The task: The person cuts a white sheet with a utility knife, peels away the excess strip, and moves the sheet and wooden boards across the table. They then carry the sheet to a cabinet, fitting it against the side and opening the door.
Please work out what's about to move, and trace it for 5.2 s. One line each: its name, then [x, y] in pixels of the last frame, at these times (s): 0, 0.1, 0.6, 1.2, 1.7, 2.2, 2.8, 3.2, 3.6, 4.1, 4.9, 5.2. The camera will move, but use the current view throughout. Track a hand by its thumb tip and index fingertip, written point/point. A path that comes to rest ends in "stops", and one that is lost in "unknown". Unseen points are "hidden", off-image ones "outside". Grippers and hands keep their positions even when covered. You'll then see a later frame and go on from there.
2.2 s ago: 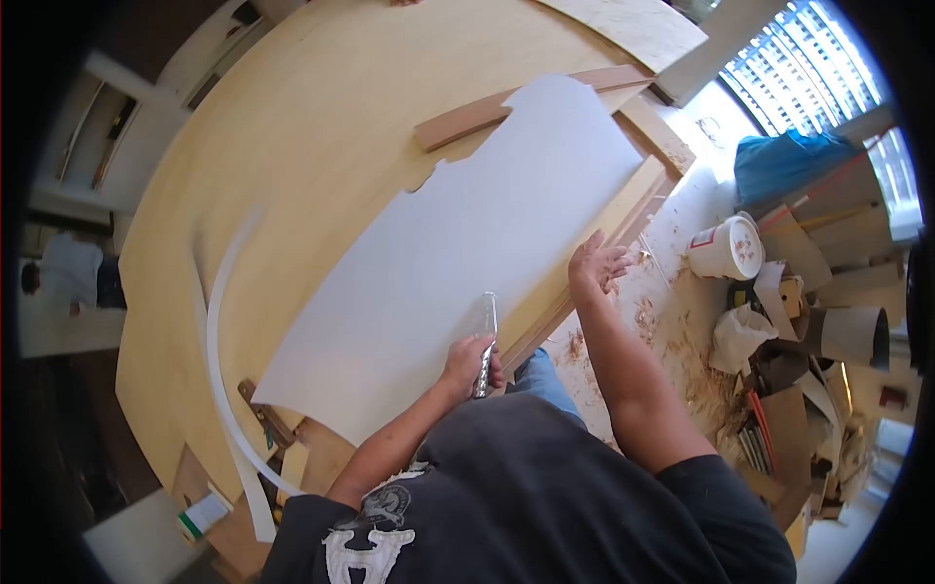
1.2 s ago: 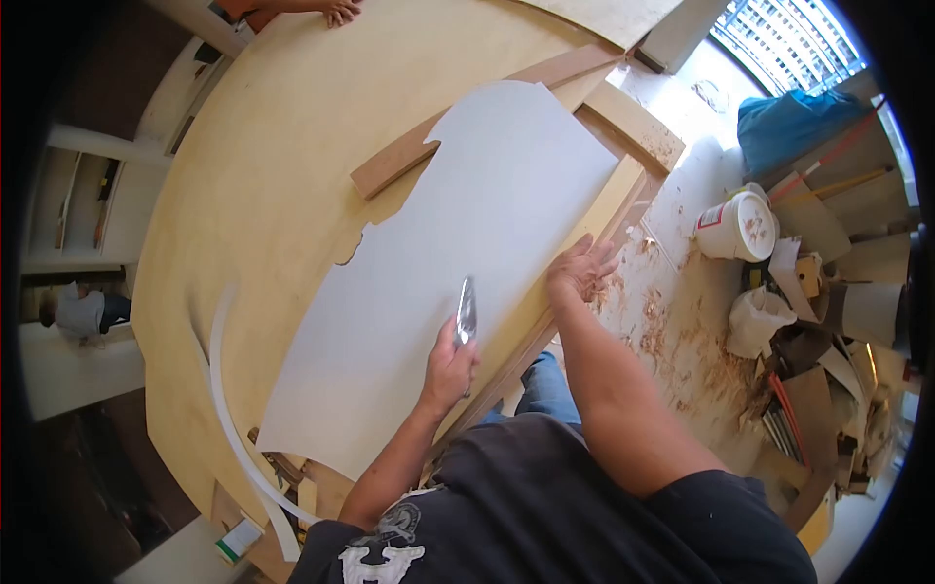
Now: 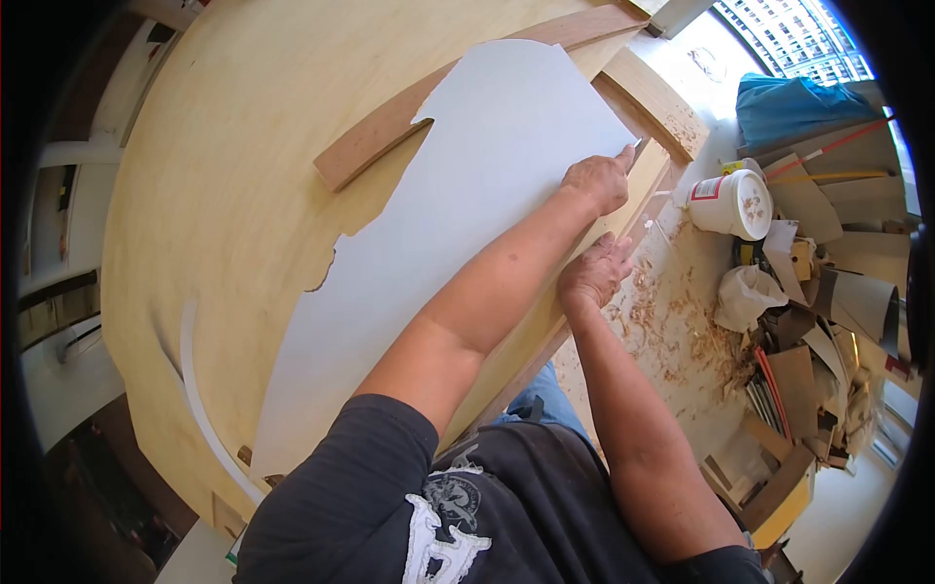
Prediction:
metal utility knife: [630, 152] [630, 151] [634, 150] [614, 177] [537, 287] [631, 147] [632, 150] [639, 147] [614, 178] [633, 148] [610, 184] [596, 198]
left hand: [616, 177]/[624, 147] [616, 176]/[624, 144] [614, 177]/[626, 145] [594, 213]/[608, 173] [505, 328]/[524, 288] [615, 175]/[624, 142] [615, 173]/[624, 143] [615, 175]/[629, 143] [594, 217]/[605, 176] [615, 174]/[624, 143] [595, 223]/[602, 179] [590, 236]/[587, 194]

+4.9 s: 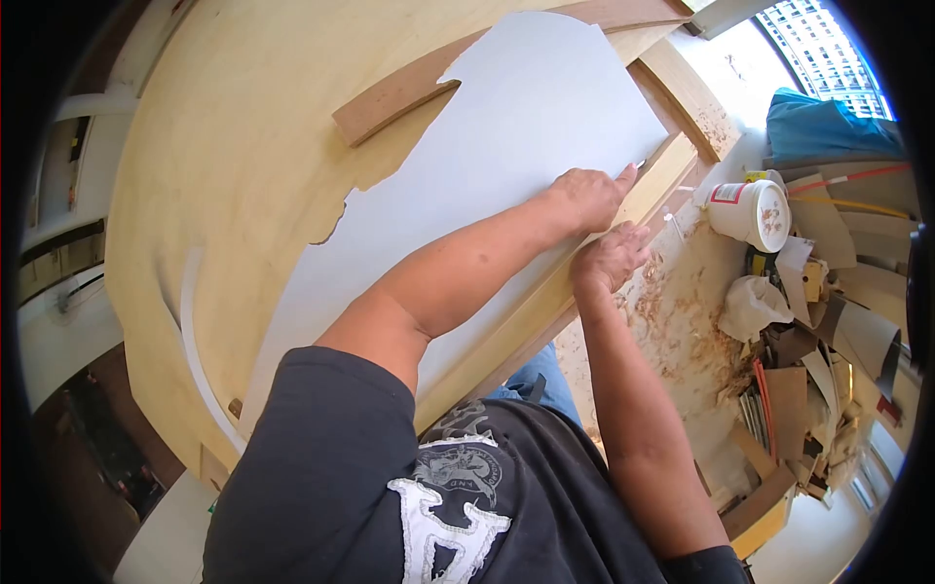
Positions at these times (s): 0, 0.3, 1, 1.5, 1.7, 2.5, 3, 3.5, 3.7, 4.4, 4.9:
metal utility knife: [636, 171] [620, 183] [544, 264] [627, 178] [590, 223] [536, 273] [526, 275] [543, 272] [559, 258] [531, 285] [511, 308]
left hand: [616, 208]/[628, 165] [610, 220]/[611, 178] [514, 304]/[536, 259] [615, 218]/[623, 177] [564, 258]/[583, 218] [512, 310]/[533, 266] [504, 311]/[517, 270] [519, 314]/[538, 274] [534, 298]/[554, 259] [514, 316]/[525, 285] [493, 337]/[505, 305]

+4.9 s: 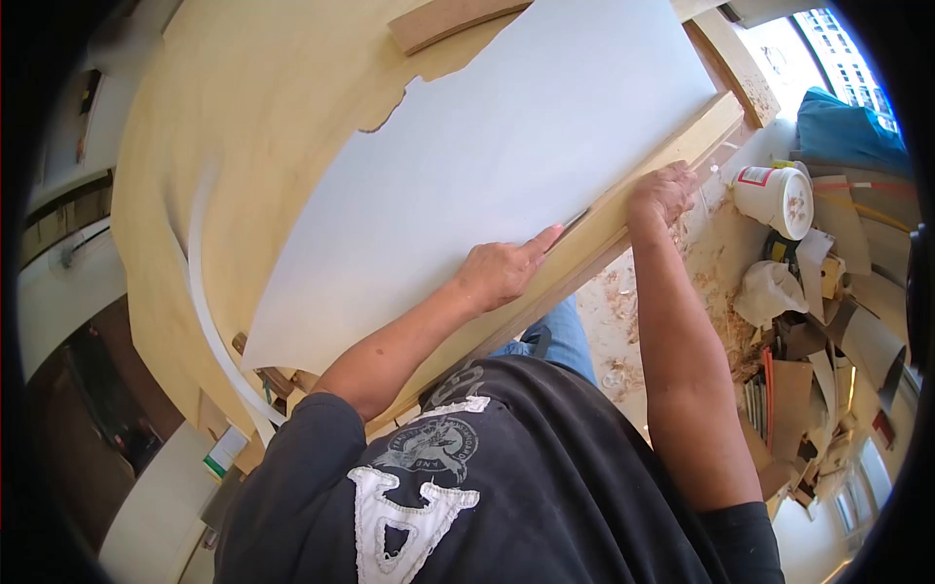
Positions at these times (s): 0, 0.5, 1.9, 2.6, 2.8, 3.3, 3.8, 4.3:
metal utility knife: [564, 229] [594, 201] [467, 303] [465, 301] [463, 293] [530, 249] [503, 278] [539, 245]
left hand: [542, 259]/[557, 227] [574, 229]/[585, 199] [454, 320]/[443, 294] [455, 322]/[442, 299] [459, 322]/[449, 295] [515, 275]/[529, 242] [476, 308]/[496, 275] [523, 286]/[535, 242]
right hand: [673, 159]/[683, 169] [678, 161]/[688, 172] [667, 160]/[682, 162] [548, 275]/[574, 296] [549, 284]/[565, 305] stops

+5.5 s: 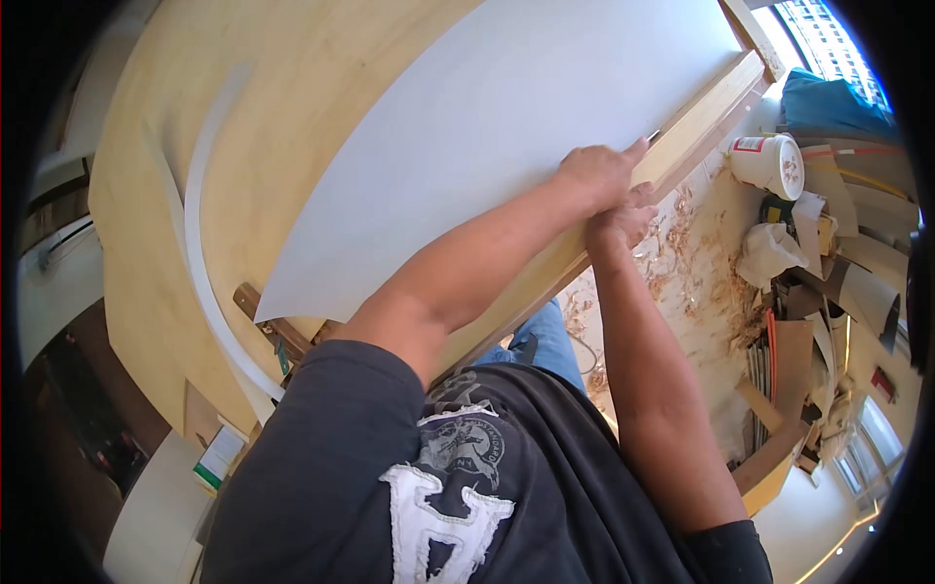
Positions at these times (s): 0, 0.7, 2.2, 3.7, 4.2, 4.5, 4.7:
metal utility knife: [647, 142] [462, 308] [548, 242] [513, 268] [511, 268] [502, 263] [482, 266]
left hand: [630, 180]/[637, 140] [434, 345]/[453, 307] [519, 278]/[543, 235] [500, 292]/[495, 265] [501, 289]/[494, 264] [495, 288]/[486, 263] [481, 289]/[470, 261]
right hand: [649, 181]/[650, 211] [647, 182]/[649, 211] [641, 186]/[653, 197] [646, 185]/[652, 213] [552, 258]/[580, 270] [560, 269]/[575, 284] [562, 270]/[576, 285]

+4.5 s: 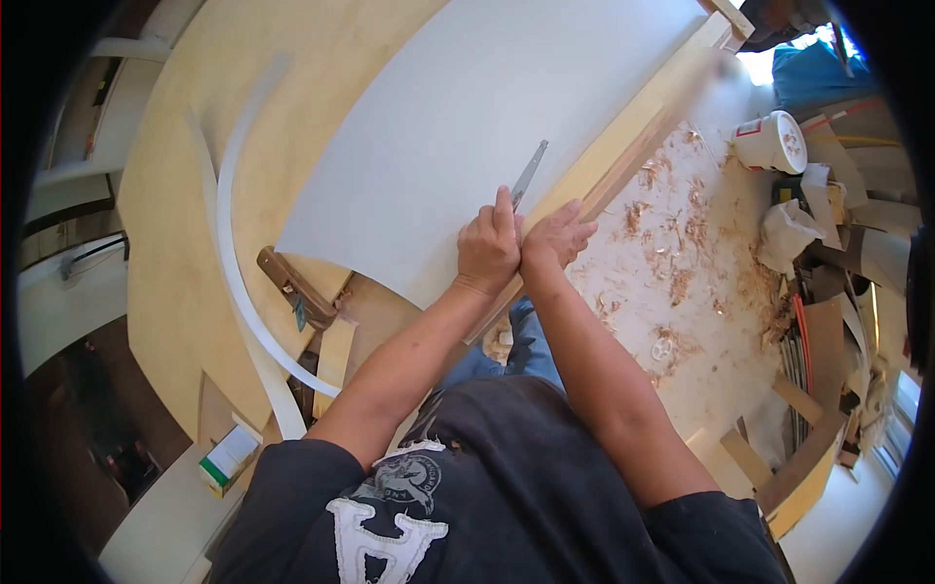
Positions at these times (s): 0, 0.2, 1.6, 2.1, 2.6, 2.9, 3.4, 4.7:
metal utility knife: [519, 190] [500, 193] [501, 235] [432, 285] [565, 153] [465, 273] [429, 295] [476, 252]
left hand: [515, 218]/[504, 189] [501, 217]/[489, 189] [471, 274]/[488, 235] [414, 324]/[423, 285] [554, 194]/[561, 158] [439, 310]/[457, 275] [415, 333]/[421, 296] [454, 286]/[478, 253]
right hand: [576, 202]/[595, 228] [578, 201]/[595, 227] [582, 198]/[595, 221] [578, 200]/[593, 225] [576, 199]/[591, 218] [576, 200]/[591, 223] [578, 196]/[592, 217] [559, 225]/[590, 195]

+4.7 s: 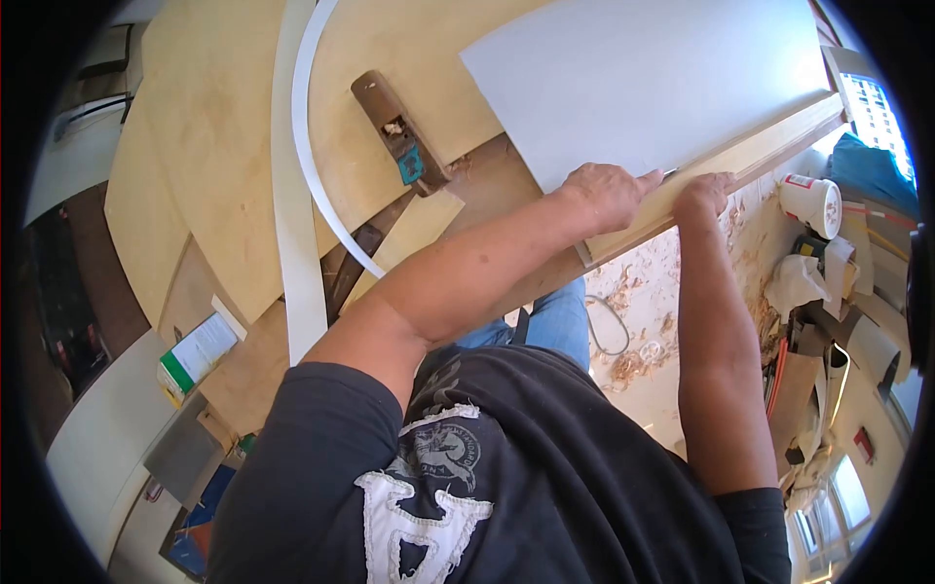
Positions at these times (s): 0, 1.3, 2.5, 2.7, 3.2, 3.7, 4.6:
metal utility knife: [662, 175] [525, 254] [538, 245] [541, 221] [568, 191] [641, 99] outside
left hand: [626, 199]/[655, 177] [501, 285]/[525, 250] [499, 286]/[527, 244] [518, 272]/[531, 224] [563, 229]/[552, 168] [684, 113]/[631, 60] [781, 138]/[787, 112]
right hand: [685, 187]/[720, 174] [689, 201]/[728, 179] [678, 192]/[702, 176] [699, 172]/[712, 190] [729, 176]/[712, 196] [721, 164]/[709, 186] [795, 141]/[795, 158]

